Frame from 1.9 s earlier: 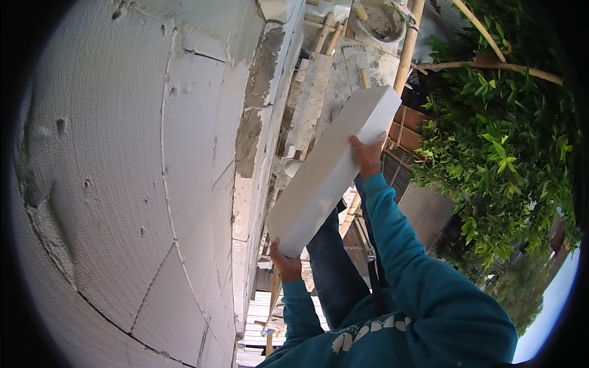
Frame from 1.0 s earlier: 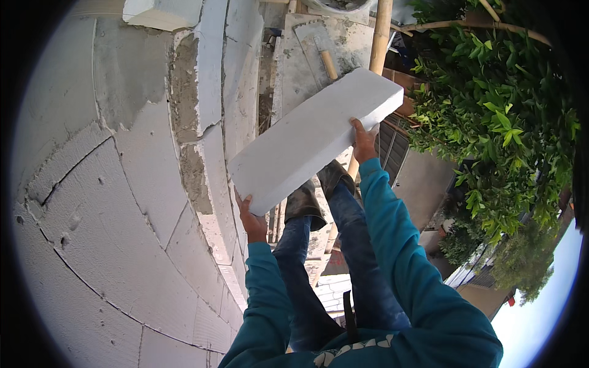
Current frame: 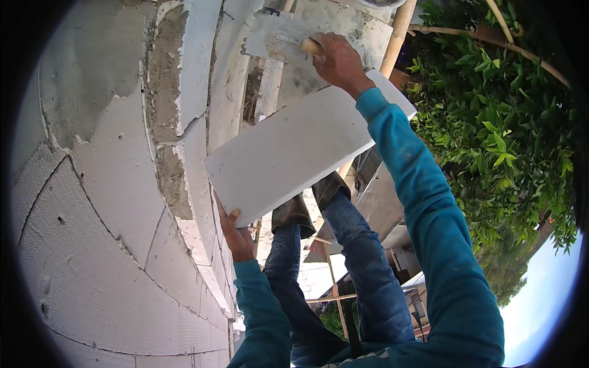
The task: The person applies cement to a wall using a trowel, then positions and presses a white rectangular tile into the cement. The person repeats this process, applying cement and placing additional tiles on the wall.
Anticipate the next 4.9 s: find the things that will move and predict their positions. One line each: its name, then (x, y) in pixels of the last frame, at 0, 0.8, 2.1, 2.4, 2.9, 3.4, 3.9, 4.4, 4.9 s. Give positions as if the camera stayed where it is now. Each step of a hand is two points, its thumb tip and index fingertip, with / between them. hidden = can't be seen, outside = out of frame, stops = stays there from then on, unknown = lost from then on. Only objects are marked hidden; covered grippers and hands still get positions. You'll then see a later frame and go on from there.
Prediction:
white rectangular block: (308, 149) (294, 147) (308, 89) (311, 86) (306, 88) stops
notched rectangular trowel: (287, 41) (418, 94) (420, 53) (430, 65) (348, 75) (351, 79) stops
left hand: (237, 213)/(219, 191) (234, 209)/(217, 180) (240, 136)/(226, 123) (236, 129)/(223, 119) (234, 124)/(220, 117) (248, 132)/(224, 129) (253, 229)/(241, 216) (272, 274)/(258, 264) (278, 279)/(262, 270)
right hand: (317, 55)/(317, 40) (415, 101)/(424, 100) (411, 63)/(412, 65) (409, 75)/(414, 75) (361, 96)/(365, 82) outside outside (405, 12)/(408, 4) (419, 28)/(422, 25)

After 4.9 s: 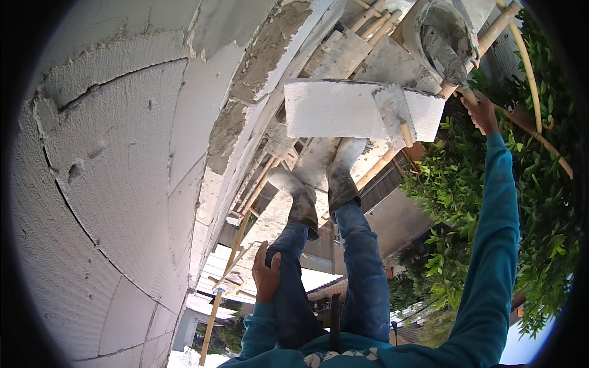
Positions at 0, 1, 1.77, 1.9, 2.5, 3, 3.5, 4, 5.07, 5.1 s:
rounded mortar trowel: (447, 59) (242, 173) (229, 178) (239, 160) (282, 110) (270, 125) (465, 61) (445, 60) (273, 103) (269, 104)
left hand: (278, 254)/(265, 243) (285, 259)/(278, 248) (284, 256)/(278, 247) (285, 256)/(278, 247) (286, 258)/(280, 249) (282, 256)/(276, 247) (282, 251)/(276, 243) (287, 252)/(280, 245) (283, 260)/(278, 251) (283, 260)/(278, 251)
right hand: (462, 98)/(465, 97) (277, 172)/(273, 162) (273, 168)/(265, 160) (289, 151)/(280, 142) (316, 135)/(318, 123) (300, 147)/(302, 136) (464, 94)/(472, 92) (464, 89)/(467, 95) (281, 161)/(286, 144) (277, 159)/(281, 142)

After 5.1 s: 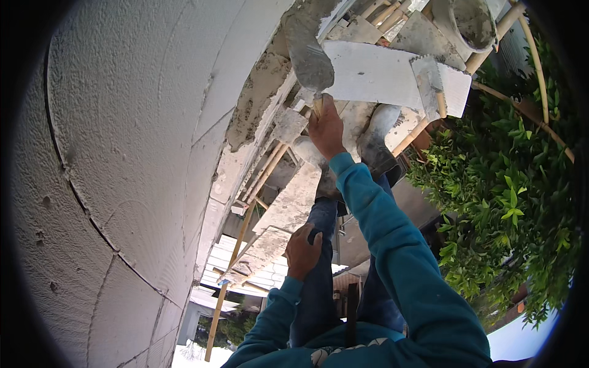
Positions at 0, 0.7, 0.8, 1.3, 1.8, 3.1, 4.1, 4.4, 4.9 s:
rounded mortar trowel: (309, 57) (315, 62) (329, 54) (477, 53) (501, 44) (459, 37) (351, 54) (297, 20) (280, 44)
mortar bucket: (465, 23) (465, 23) (465, 23) (465, 23) (465, 23) (472, 37) (465, 42) stops
left hand: (319, 235)/(311, 225) (317, 228)/(309, 219) (318, 226)/(309, 218) (317, 220)/(309, 213) (318, 221)/(310, 215) (447, 39)/(439, 30) (302, 235)/(293, 217) (309, 249)/(304, 235) (315, 250)/(307, 238)
right hand: (315, 117)/(322, 98) (363, 88)/(357, 75) (369, 88)/(367, 73) (483, 98)/(493, 90) (510, 58)/(510, 55) (468, 64)/(468, 65) (348, 112)/(360, 100) (265, 74)/(286, 59) (253, 103)/(270, 85)

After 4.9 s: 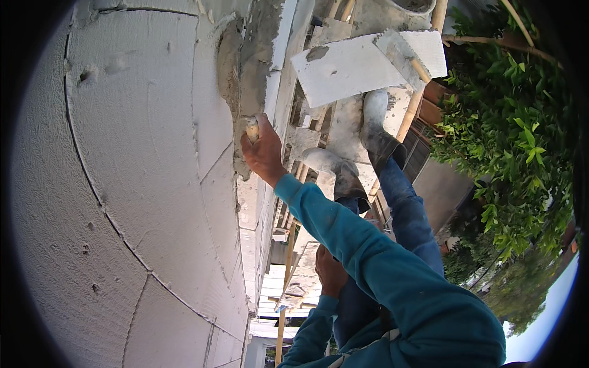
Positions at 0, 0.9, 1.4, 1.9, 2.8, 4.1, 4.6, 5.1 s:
rounded mortar trowel: (248, 78) (222, 69) (212, 154) (216, 102) (267, 131) outside (435, 9) (411, 20)
left hand: (345, 253)/(335, 243) (341, 247)/(332, 236) (338, 263)/(327, 252) (348, 255)/(333, 244) (338, 250)/(326, 236) outside (392, 15)/outside (394, 22)/(381, 10)
right hand: (245, 136)/(254, 116) (250, 133)/(256, 119) (240, 202)/(241, 188) (233, 165)/(237, 150) (271, 187)/(279, 175) outside (471, 16)/(473, 16) (434, 33)/(434, 23)

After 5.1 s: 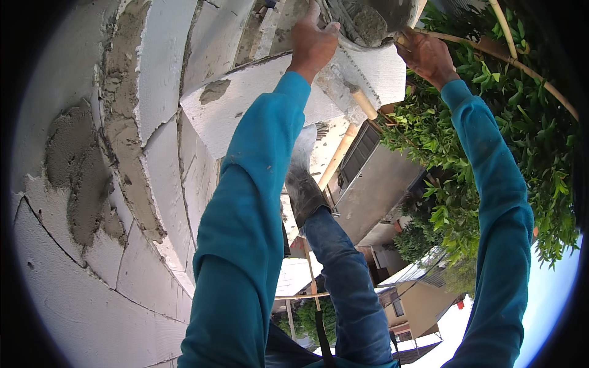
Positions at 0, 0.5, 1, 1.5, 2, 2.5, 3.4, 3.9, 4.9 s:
rounded mortar trowel: (366, 26) (387, 5) (317, 33) (115, 52) (48, 82) (133, 52) (156, 175) (148, 186) (143, 240)
mortar bucket: (370, 20) (354, 6) (358, 3) stops
left hand: (337, 30)/(321, 9) (323, 32)/(299, 4) (239, 214)/(223, 186) (258, 300)/(245, 286) (263, 296)/(254, 283) (263, 297)/(254, 284) (260, 296)/(253, 284) (267, 300)/(256, 291) (268, 294)/(255, 285)
right hand: (399, 47)/(402, 32) (393, 48)/(395, 53) (313, 110)/(319, 98) (136, 122)/(146, 98) (102, 174)/(102, 136) (142, 127)/(153, 109) (179, 234)/(182, 215) (169, 231)/(176, 218) (167, 276)/(169, 268)

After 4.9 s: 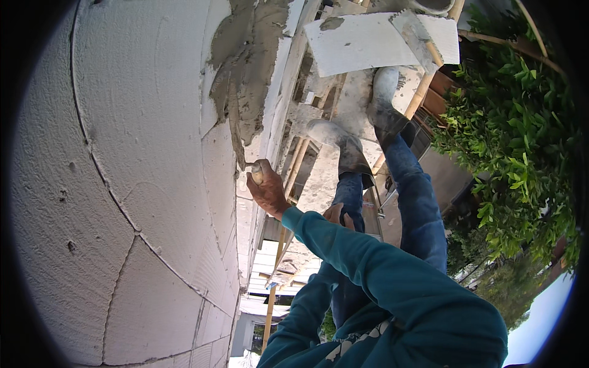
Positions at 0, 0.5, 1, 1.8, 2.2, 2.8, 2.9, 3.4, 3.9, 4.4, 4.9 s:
rounded mortar trowel: (236, 129) (219, 127) (223, 157) (206, 141) (220, 102) (239, 139) (312, 66) outside outside (389, 2) (215, 67)
left hand: (348, 217)/(336, 206) (350, 227)/(335, 216) (349, 217)/(343, 207) (345, 214)/(339, 205) (343, 213)/(338, 203) (337, 210)/(333, 201) (339, 209)/(335, 200) (342, 201)/(336, 194) (346, 199)/(340, 192) (348, 203)/(343, 195) (348, 228)/(334, 214)
right hand: (247, 174)/(254, 166) (241, 175)/(247, 167) (232, 211)/(239, 201) (220, 199)/(227, 188) (227, 173)/(237, 158) (253, 216)/(263, 191) (310, 155)/(323, 135) (466, 29)/(473, 22) (437, 7)/outside (410, 41)/(417, 32) (235, 128)/(245, 113)

